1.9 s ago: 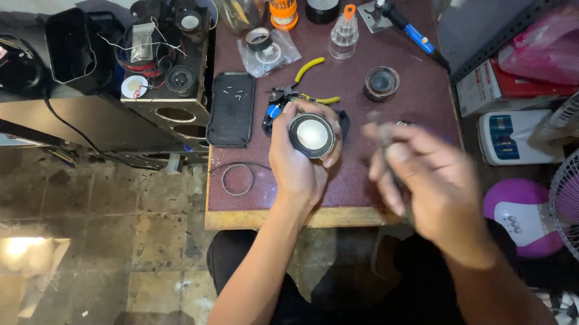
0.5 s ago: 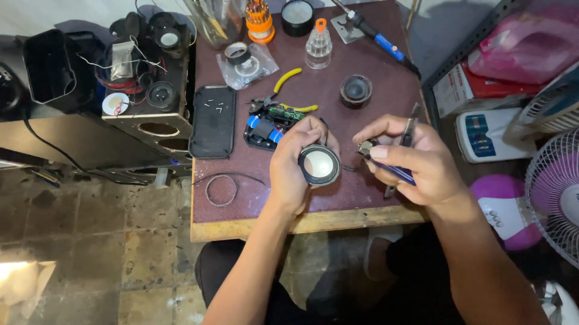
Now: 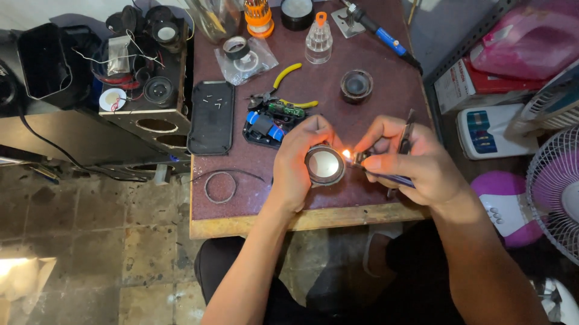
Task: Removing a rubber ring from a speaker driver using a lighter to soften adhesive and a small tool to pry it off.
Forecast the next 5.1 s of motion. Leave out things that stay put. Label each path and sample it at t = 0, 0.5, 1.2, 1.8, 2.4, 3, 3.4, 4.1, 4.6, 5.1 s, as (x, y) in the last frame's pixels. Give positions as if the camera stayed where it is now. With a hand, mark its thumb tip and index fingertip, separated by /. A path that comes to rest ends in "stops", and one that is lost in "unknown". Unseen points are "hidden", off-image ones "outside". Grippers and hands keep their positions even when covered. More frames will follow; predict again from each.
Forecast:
speaker driver with silver cone: (324, 164) (322, 163) (322, 161) (325, 161) (329, 164) (312, 152) (301, 149) (297, 152) stops
purple lighter: (385, 172) (385, 171) (383, 181) (385, 182) (390, 175) (386, 136) (381, 143) stops
slim metal utility knife: (403, 150) (406, 149) (403, 157) (404, 158) (411, 151) (397, 127) (404, 113) (340, 165) (339, 166) (356, 183)
left hand: (325, 130)/(323, 149) (322, 132)/(320, 147) (322, 128)/(319, 144) (325, 128)/(323, 144) (330, 131)/(330, 146) (302, 121)/(309, 128) (281, 120)/(291, 125) (271, 129)/(285, 133) (268, 131)/(285, 135) (267, 136)/(284, 139)
right hand: (369, 163)/(361, 153) (369, 159)/(361, 152) (367, 174)/(360, 168) (367, 175)/(361, 168) (370, 165)/(365, 160) (375, 141)/(378, 125) (396, 116)/(388, 100) (341, 170)/(327, 146) stops

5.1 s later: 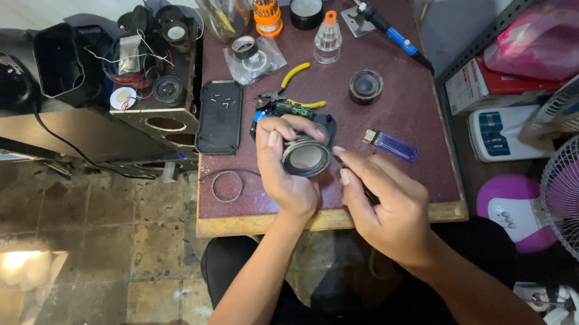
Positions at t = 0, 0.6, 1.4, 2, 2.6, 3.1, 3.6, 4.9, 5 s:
speaker driver with silver cone: (306, 158) (313, 166) (316, 167) (318, 167) (319, 167) (320, 167) (324, 166) (328, 164) (329, 165)
slim metal utility knife: (364, 186) (361, 188) (345, 159) (345, 158) (345, 158) (345, 158) (348, 158) hidden hidden
left hand: (274, 137)/(291, 140) (279, 154)/(294, 153) (283, 151)/(298, 152) (287, 150)/(302, 151) (287, 151)/(302, 152) (289, 150)/(304, 152) (293, 146)/(308, 152) (305, 136)/(318, 148) (307, 136)/(319, 146)
right hand: (347, 170)/(338, 148) (348, 167)/(342, 150) (351, 164)/(345, 151) (354, 163)/(347, 150) (353, 163)/(347, 149) (354, 162)/(346, 149) (355, 158)/(346, 148) (361, 160)/(351, 144) (362, 161)/(350, 143)

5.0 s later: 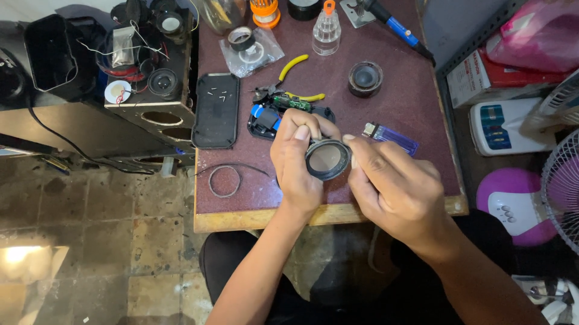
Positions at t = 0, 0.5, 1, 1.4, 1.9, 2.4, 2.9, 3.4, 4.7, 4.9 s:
speaker driver with silver cone: (327, 159) (329, 159) (330, 159) (331, 160) (331, 160) (321, 155) stops
slim metal utility knife: hidden hidden hidden hidden hidden (349, 147) (376, 167) (383, 161) stops
left hand: (304, 130)/(317, 140) (308, 128)/(321, 140) (311, 126)/(324, 142) (314, 126)/(324, 141) (317, 126)/(325, 140) (304, 117)/(315, 134) (303, 114)/(316, 131) (314, 110)/(326, 129) (302, 107)/(323, 128) (306, 109)/(326, 130)
right hand: (361, 155)/(348, 137) (361, 157)/(348, 138) (363, 155)/(349, 138) (364, 155)/(349, 140) (363, 155)/(350, 139) (357, 151)/(343, 136) (354, 155)/(342, 139) (363, 157)/(351, 143) (369, 157)/(358, 145) (348, 162)/(350, 153)

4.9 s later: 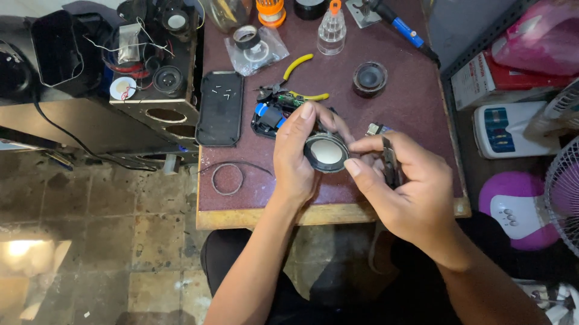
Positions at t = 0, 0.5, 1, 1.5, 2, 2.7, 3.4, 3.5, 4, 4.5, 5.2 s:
speaker driver with silver cone: (326, 153) (335, 132) (354, 115) (319, 103) (311, 101) (331, 107) (346, 109) (345, 111) (343, 117) (329, 125) (321, 131)
purple lighter: (380, 130) (380, 130) (380, 130) (380, 130) (380, 130) (416, 111) (405, 124) (400, 123) (389, 131) (373, 142) (385, 143)
slim metal utility knife: (390, 163) (394, 163) (413, 157) (363, 162) (335, 165) (376, 162) stops
left hand: (311, 108)/(331, 130) (305, 108)/(335, 89) (327, 116)/(353, 83) (291, 96)/(319, 72) (285, 99)/(314, 69) (306, 95)/(329, 75) (326, 105)/(348, 77) (323, 106)/(349, 81) (324, 119)/(357, 79) (301, 116)/(340, 112) (289, 118)/(334, 116)
right hand: (352, 162)/(355, 153) (362, 141)/(361, 142) (377, 131)/(376, 131) (371, 142)/(354, 127) (341, 161)/(336, 152) (404, 117)/(413, 91) (355, 132)/(371, 92) (356, 133)/(370, 95) (351, 138)/(367, 101) (333, 149)/(349, 122) (379, 137)/(362, 113)

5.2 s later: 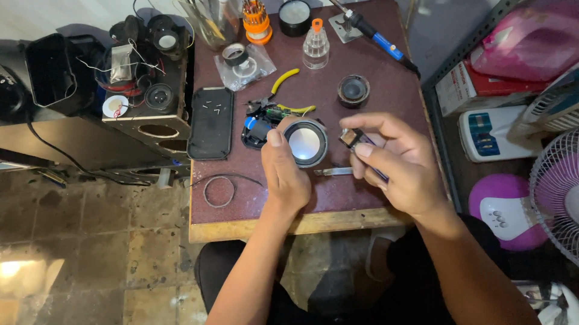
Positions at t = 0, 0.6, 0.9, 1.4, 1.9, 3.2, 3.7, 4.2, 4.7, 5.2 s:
speaker driver with silver cone: (305, 144) (309, 145) (310, 144) (310, 143) (313, 144) (304, 135) (293, 129) (291, 121) (302, 128) (300, 128)
purple lighter: (365, 153) (360, 172) (362, 171) (360, 170) (372, 162) (387, 133) (387, 128) stops
slim metal utility knife: (337, 172) (337, 172) (337, 172) (337, 172) (337, 172) (337, 172) (341, 174) (353, 157) (323, 149) (312, 151)
left hand: (274, 132)/(317, 128) (280, 138)/(317, 125) (281, 137)/(320, 126) (281, 137)/(319, 125) (287, 138)/(324, 129) (273, 126)/(314, 116) (265, 119)/(308, 107) (268, 110)/(309, 122) (293, 118)/(305, 95) (268, 125)/(298, 101)
right hand: (361, 148)/(344, 125) (356, 169)/(344, 156) (357, 167)/(345, 153) (358, 166)/(348, 151) (369, 155)/(357, 139) (379, 136)/(372, 118) (346, 178)/(345, 163) (355, 148)/(349, 127) (347, 157)/(335, 131) (343, 161)/(329, 133)

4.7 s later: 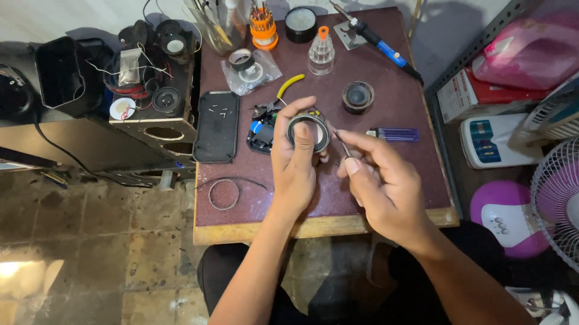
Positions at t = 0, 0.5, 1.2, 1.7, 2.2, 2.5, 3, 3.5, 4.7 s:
speaker driver with silver cone: (309, 133) (307, 133) (306, 131) (306, 131) (308, 142) (302, 150) (306, 151) (306, 159) (304, 162)
slim metal utility knife: (348, 156) (342, 157) (341, 157) (340, 156) (336, 156) (327, 162) (344, 164) (349, 171) (345, 181)
left hand: (301, 123)/(312, 101) (277, 129)/(305, 106) (273, 129)/(301, 105) (274, 132)/(301, 107) (275, 140)/(309, 120) (272, 144)/(299, 128) (281, 150)/(301, 133) (282, 151)/(302, 144) (280, 151)/(302, 146)
right hand: (354, 163)/(342, 136) (349, 166)/(336, 138) (349, 167)/(336, 137) (349, 166)/(335, 137) (343, 165)/(334, 136) (339, 170)/(328, 142) (342, 174)/(332, 144) (344, 182)/(332, 153) (342, 182)/(331, 155)

